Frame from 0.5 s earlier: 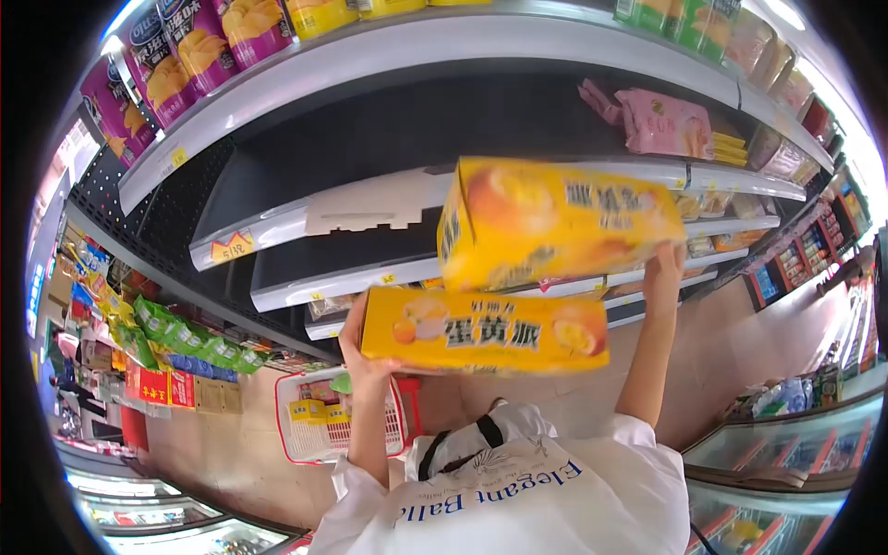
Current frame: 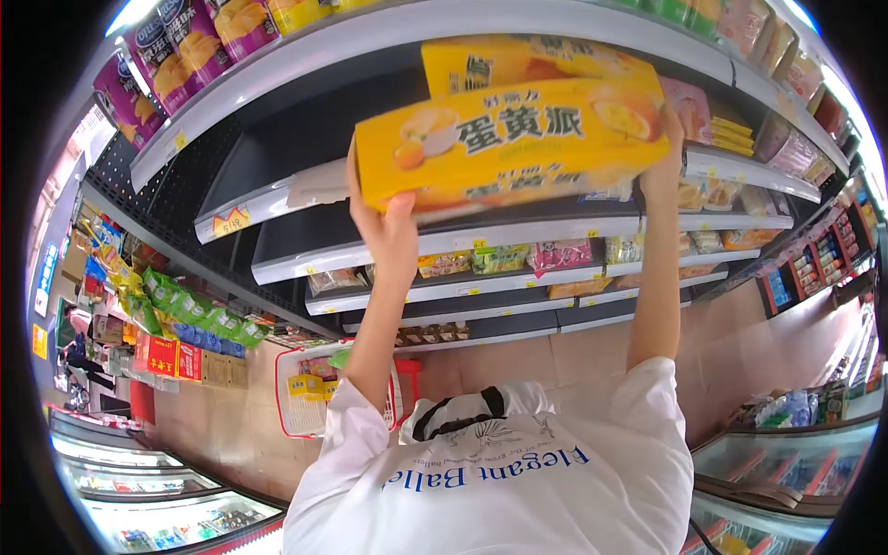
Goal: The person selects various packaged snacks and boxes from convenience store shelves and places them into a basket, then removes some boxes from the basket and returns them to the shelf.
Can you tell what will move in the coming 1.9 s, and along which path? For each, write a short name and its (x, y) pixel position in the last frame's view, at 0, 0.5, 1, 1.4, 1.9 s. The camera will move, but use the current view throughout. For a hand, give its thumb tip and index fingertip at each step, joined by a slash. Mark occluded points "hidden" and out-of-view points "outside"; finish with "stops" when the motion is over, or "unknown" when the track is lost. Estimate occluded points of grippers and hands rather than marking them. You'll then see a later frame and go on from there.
yellow egg-yolk pie box: (508, 143) (520, 105) (521, 97) (513, 95) (513, 91)
yellow egg-yolk pie box: (538, 62) (526, 55) (524, 55) (511, 52) (507, 49)
left hand: (402, 186)/(363, 151) (442, 112)/(411, 85) (449, 69)/(440, 66) (448, 69)/(420, 67) (449, 70)/(425, 65)
right hand: (634, 109)/(638, 85) (614, 78)/(609, 62) (583, 87)/(608, 57) (564, 78)/(594, 55) (562, 77)/(591, 56)

